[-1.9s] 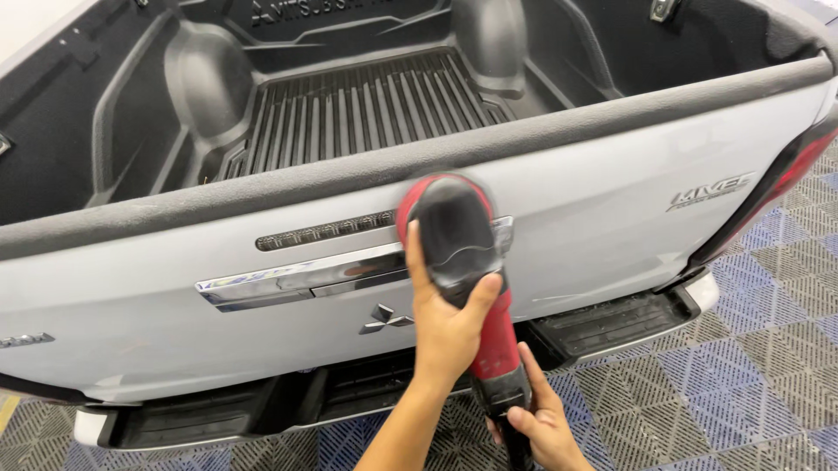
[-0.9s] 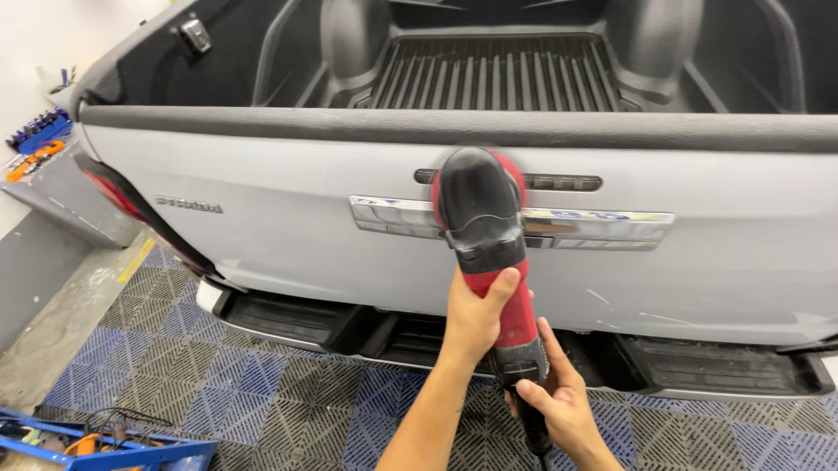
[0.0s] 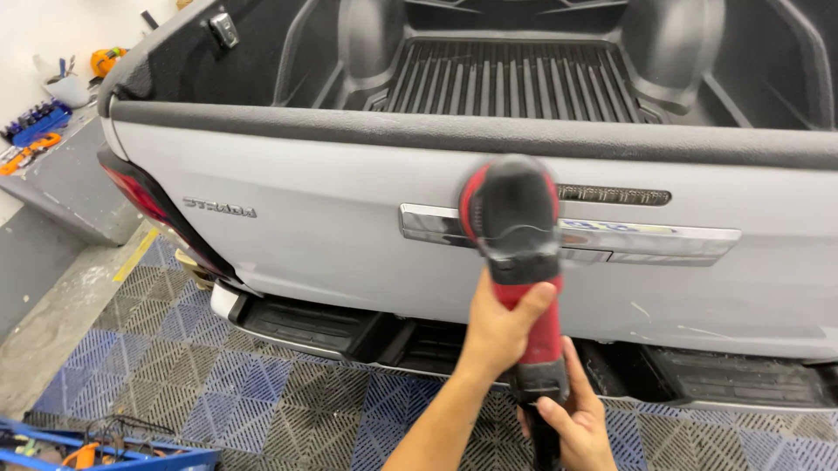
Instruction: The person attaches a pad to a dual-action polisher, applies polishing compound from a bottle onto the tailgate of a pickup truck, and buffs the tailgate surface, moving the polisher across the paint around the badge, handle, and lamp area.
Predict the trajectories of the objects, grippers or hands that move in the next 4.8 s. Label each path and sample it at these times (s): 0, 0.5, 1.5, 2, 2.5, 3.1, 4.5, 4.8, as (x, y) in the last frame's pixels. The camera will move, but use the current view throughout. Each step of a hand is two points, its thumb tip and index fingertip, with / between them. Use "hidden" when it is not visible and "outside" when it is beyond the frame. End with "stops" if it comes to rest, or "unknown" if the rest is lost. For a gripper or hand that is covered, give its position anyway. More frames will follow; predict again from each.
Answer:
red and black dual-action polisher: (525, 283) (455, 286) (729, 279) (514, 263) (465, 259) (706, 285) (552, 321) (646, 321)
left hand: (545, 286)/(531, 263) (471, 283)/(477, 268) (801, 290)/(737, 248) (537, 264)/(529, 239) (479, 264)/(483, 235) (772, 298)/(717, 255) (559, 305)/(476, 274) (720, 332)/(627, 278)
right hand: (537, 402)/(561, 339) (488, 396)/(507, 335) (715, 379)/(729, 318) (545, 352)/(559, 295) (498, 348)/(511, 290) (687, 388)/(709, 331) (572, 404)/(585, 334) (624, 400)/(639, 351)

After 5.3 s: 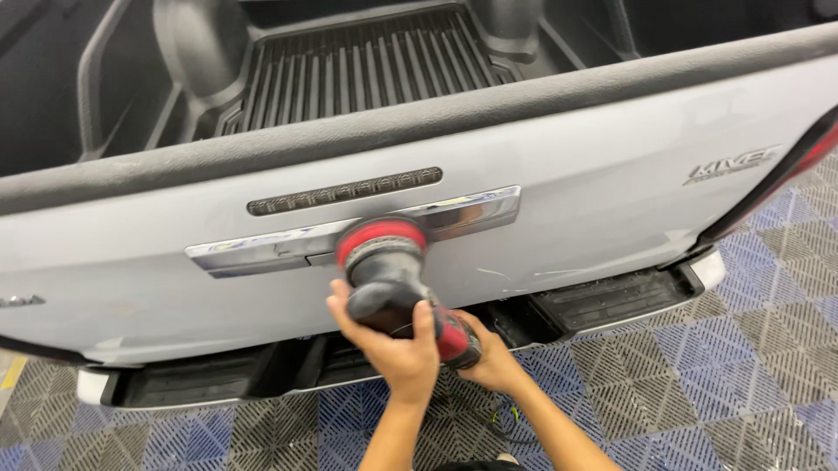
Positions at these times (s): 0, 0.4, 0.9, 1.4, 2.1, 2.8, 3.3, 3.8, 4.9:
red and black dual-action polisher: (416, 307) (513, 277) (379, 316) (414, 307) (481, 287) (362, 313) (293, 328) (380, 315) (475, 302)
left hand: (431, 304)/(338, 295) (550, 290)/(475, 254) (368, 314)/(277, 306) (422, 303)/(332, 286) (521, 284)/(437, 253) (351, 308)/(255, 300) (252, 325)/(179, 320) (342, 318)/(262, 310) (464, 300)/(378, 291)
right hand: (457, 370)/(454, 312) (485, 375)/(485, 321) (430, 385)/(425, 319) (450, 383)/(446, 320) (479, 380)/(480, 316) (412, 394)/(411, 324) (368, 399)/(368, 330) (432, 381)/(435, 315) (515, 358)/(512, 297)

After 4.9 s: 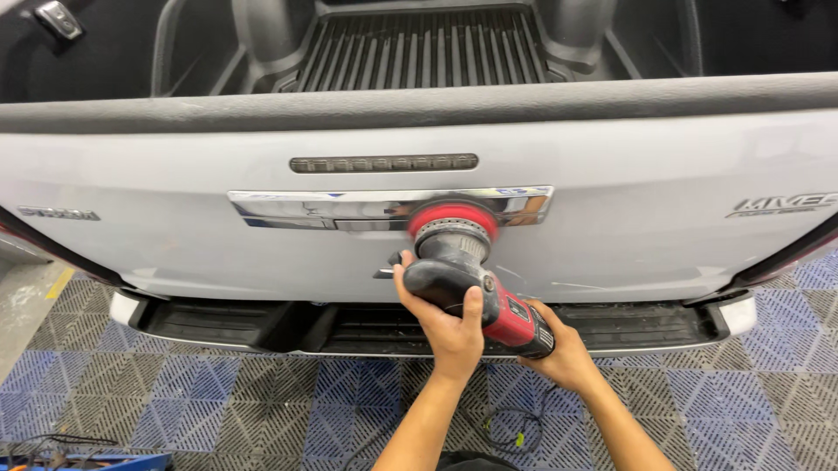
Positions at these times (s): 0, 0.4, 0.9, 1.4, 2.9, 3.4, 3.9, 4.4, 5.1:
red and black dual-action polisher: (487, 296) (563, 285) (431, 292) (484, 295) (583, 315) (598, 326) (726, 316) (665, 326) (595, 320)
left hand: (477, 289)/(396, 266) (590, 292)/(498, 253) (422, 286)/(340, 269) (496, 291)/(411, 265) (566, 301)/(517, 298) (546, 317)/(529, 319) (702, 315)/(659, 314) (624, 321)/(602, 326) (550, 310)/(521, 312)
right hand: (517, 360)/(526, 300) (568, 359)/(583, 303) (477, 357)/(480, 295) (505, 362)/(512, 298) (628, 355)/(625, 303) (678, 347)/(663, 304) (795, 340)/(777, 295) (748, 342)/(723, 303) (675, 359)/(653, 299)

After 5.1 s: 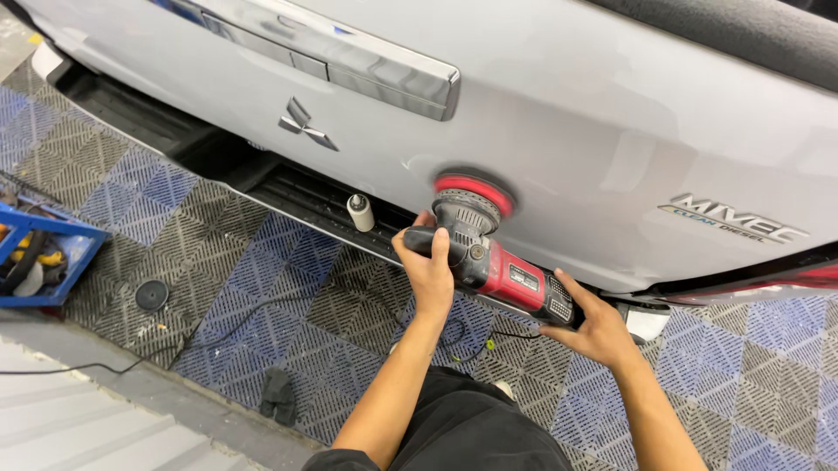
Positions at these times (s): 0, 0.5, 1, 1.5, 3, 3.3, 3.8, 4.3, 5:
red and black dual-action polisher: (487, 264) (514, 269) (594, 292) (668, 317) (489, 286) (531, 303) (588, 324) (628, 324) (590, 326)
left hand: (443, 234)/(420, 226) (475, 239)/(440, 221) (564, 272)/(517, 245) (652, 312)/(598, 273) (441, 259)/(433, 250) (484, 281)/(471, 273) (549, 309)/(522, 293) (589, 311)/(556, 292) (540, 302)/(522, 294)
right hand: (544, 332)/(557, 270) (579, 340)/(587, 281) (652, 367)/(658, 306) (716, 387)/(716, 327) (557, 350)/(554, 293) (604, 367)/(600, 310) (665, 390)/(657, 332) (706, 389)/(700, 329) (676, 391)/(663, 333)

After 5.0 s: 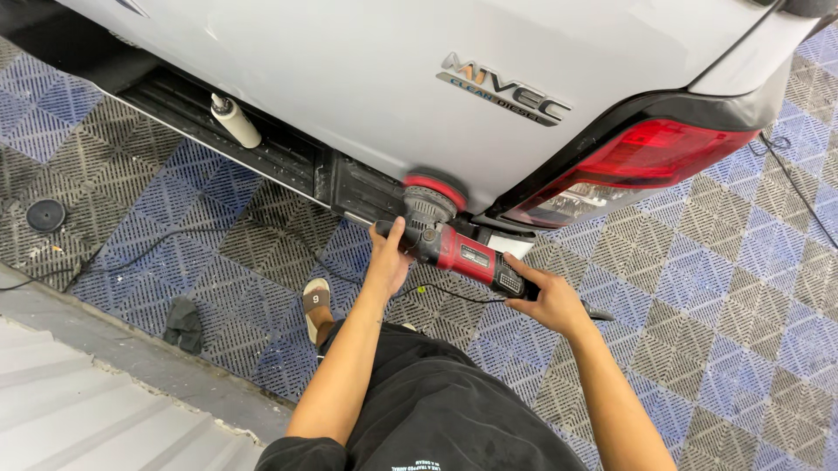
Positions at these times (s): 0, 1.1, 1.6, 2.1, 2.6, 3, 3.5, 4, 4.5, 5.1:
red and black dual-action polisher: (445, 246) (429, 237) (344, 198) (357, 207) (452, 245) (465, 246) (362, 202) (344, 173) (376, 177) (392, 182)
left hand: (400, 221)/(392, 216) (389, 213)/(391, 208) (305, 173)/(313, 168) (320, 183)/(329, 178) (413, 233)/(411, 226) (431, 233)/(412, 225) (329, 182)/(318, 181) (299, 151)/(276, 137) (323, 153)/(288, 130) (339, 156)/(298, 126)
right hand: (511, 309)/(508, 253) (493, 300)/(489, 251) (398, 262)/(392, 212) (415, 269)/(409, 221) (520, 308)/(515, 256) (532, 305)/(532, 256) (418, 258)/(422, 210) (404, 245)/(412, 190) (440, 258)/(454, 204) (456, 263)/(472, 209)

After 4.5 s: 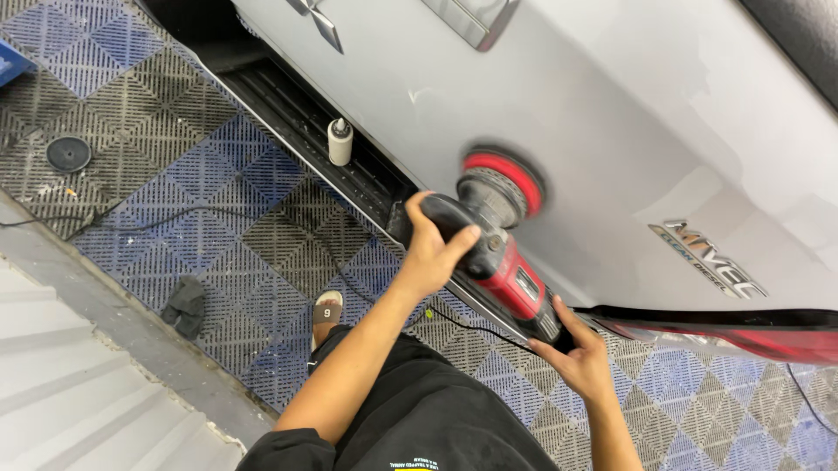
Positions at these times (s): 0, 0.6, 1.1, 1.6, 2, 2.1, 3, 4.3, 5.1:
red and black dual-action polisher: (500, 258) (516, 268) (569, 309) (602, 336) (606, 342) (593, 340) (559, 335) (544, 335) (529, 333)
left hand: (474, 232)/(435, 193) (495, 242)/(453, 196) (556, 294)/(516, 231) (611, 338)/(579, 271) (615, 350)/(581, 285) (597, 345)/(562, 284) (543, 331)/(505, 289) (519, 325)/(482, 292) (500, 305)/(478, 290)
right hand: (532, 346)/(557, 297) (544, 353)/(570, 306) (575, 382)/(603, 334) (591, 402)/(618, 355) (594, 402)/(617, 353) (590, 399)/(610, 352) (588, 397)/(599, 350) (591, 403)/(598, 357) (578, 402)/(585, 360)

